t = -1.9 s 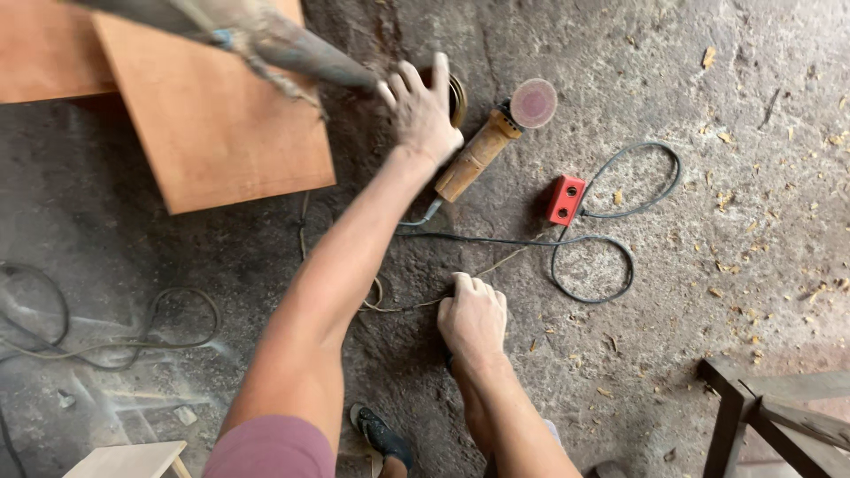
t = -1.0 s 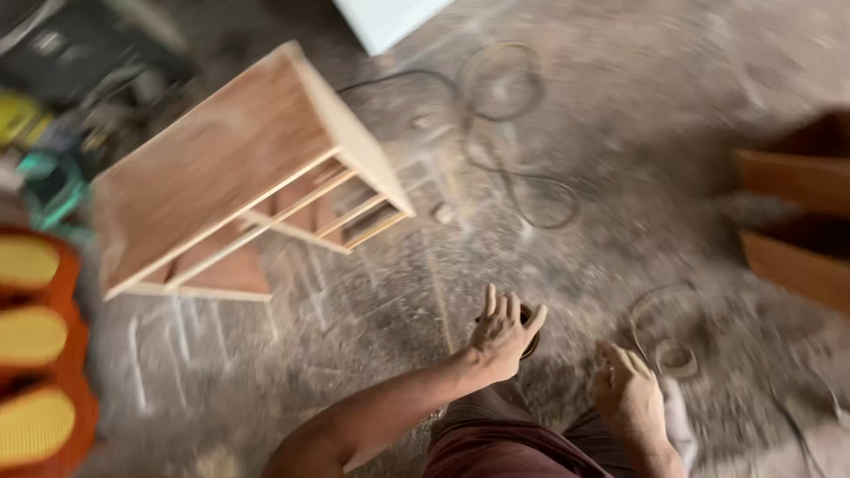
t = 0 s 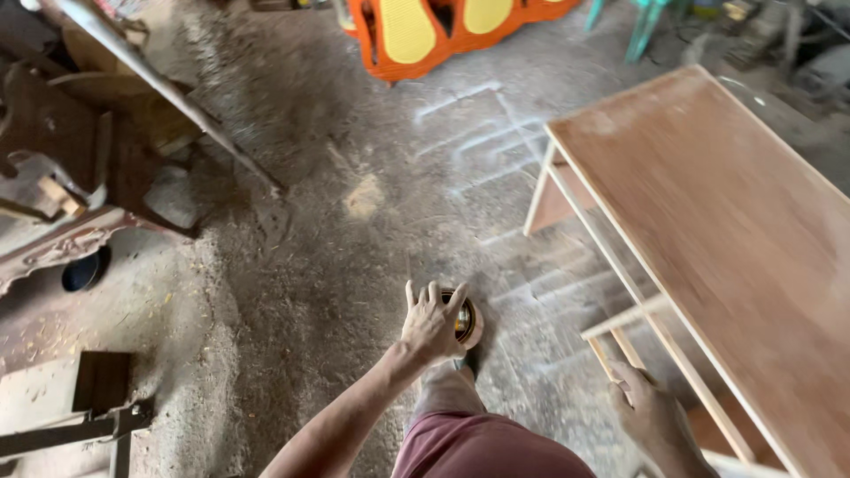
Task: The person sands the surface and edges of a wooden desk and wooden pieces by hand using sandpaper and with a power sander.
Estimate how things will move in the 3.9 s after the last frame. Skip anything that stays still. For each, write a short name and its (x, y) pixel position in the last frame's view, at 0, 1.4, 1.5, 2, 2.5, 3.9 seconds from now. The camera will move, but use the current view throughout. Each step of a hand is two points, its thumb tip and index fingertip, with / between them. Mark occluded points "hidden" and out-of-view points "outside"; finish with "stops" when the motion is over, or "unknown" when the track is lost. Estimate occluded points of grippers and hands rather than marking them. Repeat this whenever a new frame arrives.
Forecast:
orange tin can: (464, 320) (374, 78) (383, 77) (414, 100) (417, 83) hidden
left hand: (457, 357)/(466, 283) (375, 94)/(376, 69) (384, 87)/(384, 68) (413, 113)/(414, 86) (415, 102)/(415, 77) (544, 155)/(570, 166)
right hand: (612, 383)/(613, 360) (415, 84)/(415, 83) (418, 83)/(420, 81) (414, 105)/(418, 105) (412, 113)/(418, 115) (538, 158)/(547, 161)

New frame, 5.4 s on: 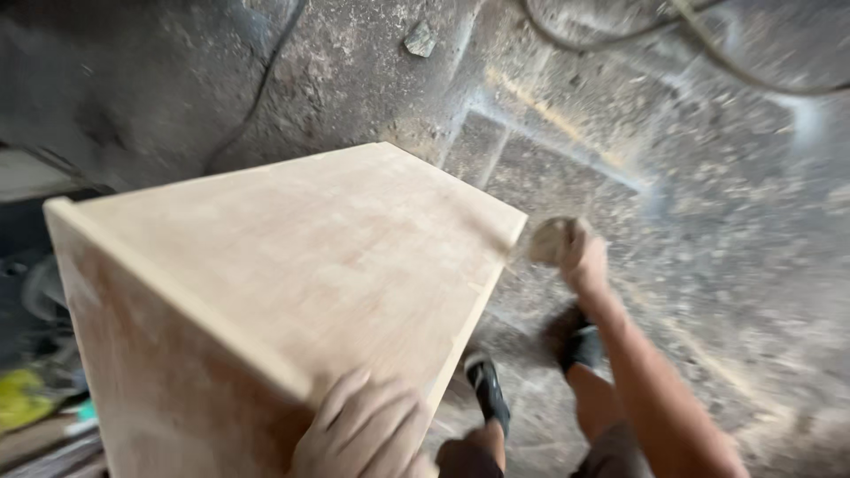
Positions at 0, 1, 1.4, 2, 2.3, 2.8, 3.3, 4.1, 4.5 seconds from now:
pale sandpaper piece: (551, 242) outside outside outside outside outside outside outside (132, 419)
dark sandpaper piece: (420, 40) (420, 40) (451, 47) (241, 65) (290, 271) outside hidden hidden hidden
left hand: (426, 441)/(422, 409) (201, 204)/(202, 218) (201, 216)/(192, 201) (119, 211)/(147, 211) outside outside (221, 436)/(147, 428) (237, 428)/(175, 408) (240, 421)/(179, 400)
right hand: (559, 225)/(566, 223) (420, 68)/(424, 57) (454, 64)/(469, 41) (252, 53)/(268, 66) (340, 262)/(323, 250) outside outside/(363, 443) outside/(287, 465) (272, 362)/(257, 324)

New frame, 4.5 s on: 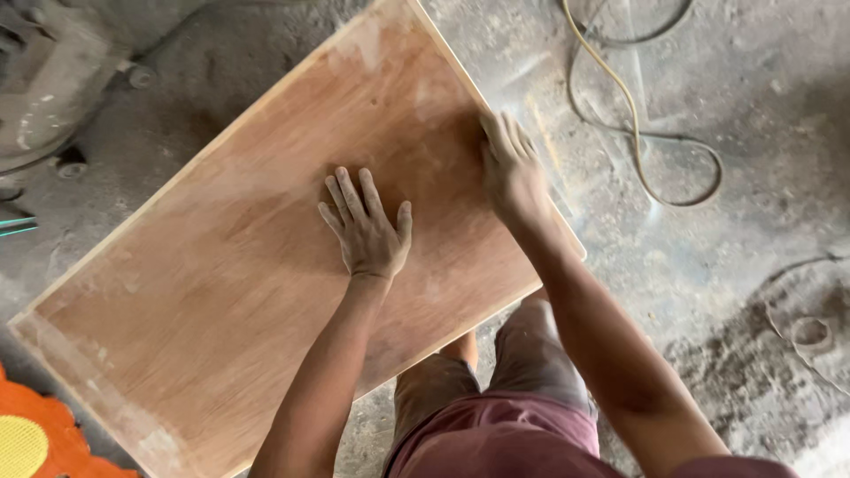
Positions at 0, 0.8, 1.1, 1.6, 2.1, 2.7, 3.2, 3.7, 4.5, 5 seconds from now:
pale sandpaper piece: (507, 133) (435, 30) (450, 55) outside (431, 37) outside (341, 101) (338, 111) (398, 15) (398, 8)
right hand: (497, 162)/(500, 137) (420, 38)/(420, 10) (403, 13)/outside (390, 6)/outside (376, 5)/outside (403, 17)/outside (346, 89)/(321, 62) (352, 132)/(306, 119) (394, 31)/outside (378, 54)/(362, 14)

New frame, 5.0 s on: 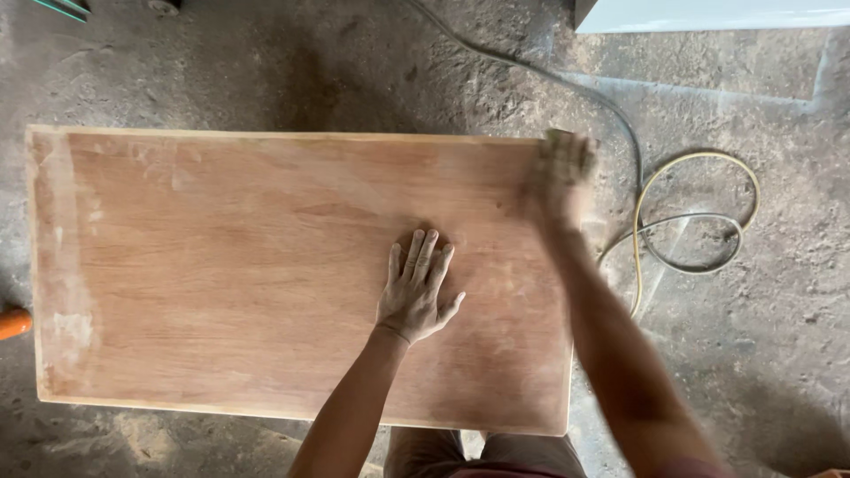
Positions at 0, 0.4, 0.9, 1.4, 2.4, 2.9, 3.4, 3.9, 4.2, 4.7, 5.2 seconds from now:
pale sandpaper piece: (568, 151) (588, 155) (610, 164) (581, 360) (393, 466) outside outside outside (342, 464) (535, 425) (507, 408)
left hand: (462, 294)/(447, 244) (461, 296)/(448, 244) (461, 295)/(449, 243) (458, 288)/(447, 239) (287, 433)/(293, 400) outside outside outside (351, 477)/(340, 453) (559, 422)/(528, 434) (524, 404)/(494, 419)
right hand: (528, 166)/(540, 132) (578, 155)/(576, 151) (581, 168)/(592, 144) (551, 366)/(566, 336) (385, 474)/(375, 453) outside outside outside (472, 450)/(459, 430) (475, 338)/(439, 314) (468, 335)/(435, 311)

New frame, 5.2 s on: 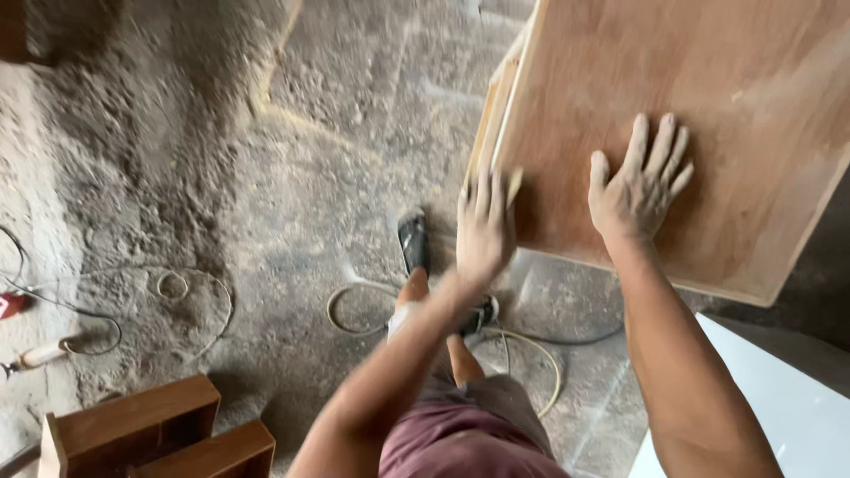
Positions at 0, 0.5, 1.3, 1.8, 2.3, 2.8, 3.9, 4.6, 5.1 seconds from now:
pale sandpaper piece: (505, 189) (534, 72) (541, 15) (543, 14) outside outside (487, 252) (503, 269) (472, 217)
left hand: (505, 208)/(495, 172) (533, 91)/(525, 53) (522, 63)/(536, 3) (549, 32)/outside outside outside (499, 266)/(479, 240) (496, 282)/(487, 254) (495, 240)/(482, 214)
right hand: (595, 157)/(644, 119) (594, 166)/(644, 124) (604, 70)/(652, 20) (602, 75)/(650, 26) (600, 80)/(647, 29) (599, 74)/(648, 25) (590, 123)/(615, 79) (586, 118)/(616, 72) (582, 119)/(614, 79)

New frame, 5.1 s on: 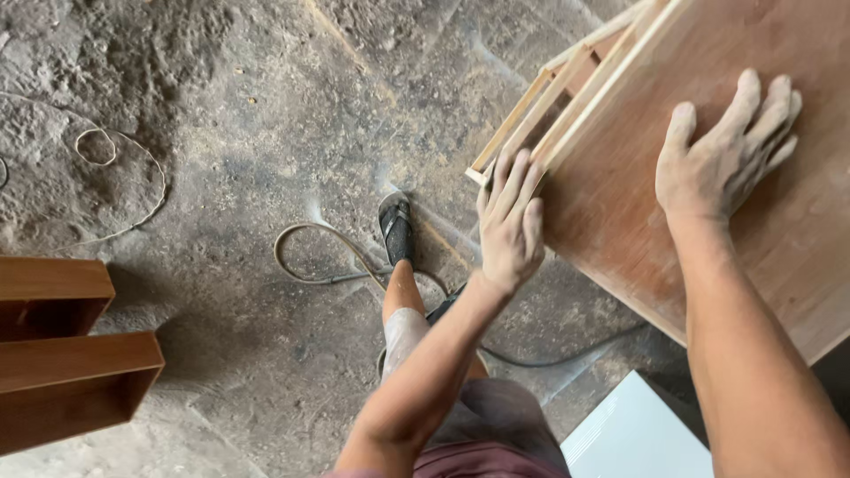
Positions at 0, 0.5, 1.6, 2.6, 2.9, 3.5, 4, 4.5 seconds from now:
pale sandpaper piece: (511, 173) (511, 241) (500, 206) (527, 203) (521, 224) (584, 122) (669, 5) outside
left hand: (526, 211)/(525, 174) (496, 254)/(515, 225) (498, 210)/(509, 181) (519, 223)/(528, 187) (520, 244)/(541, 217) (574, 159)/(586, 107) (667, 41)/outside outside
right hand: (681, 113)/(748, 79) (690, 127)/(749, 85) (685, 120)/(756, 71) (677, 129)/(745, 85) (668, 114)/(747, 78) (682, 113)/(760, 73) (677, 124)/(748, 88) outside

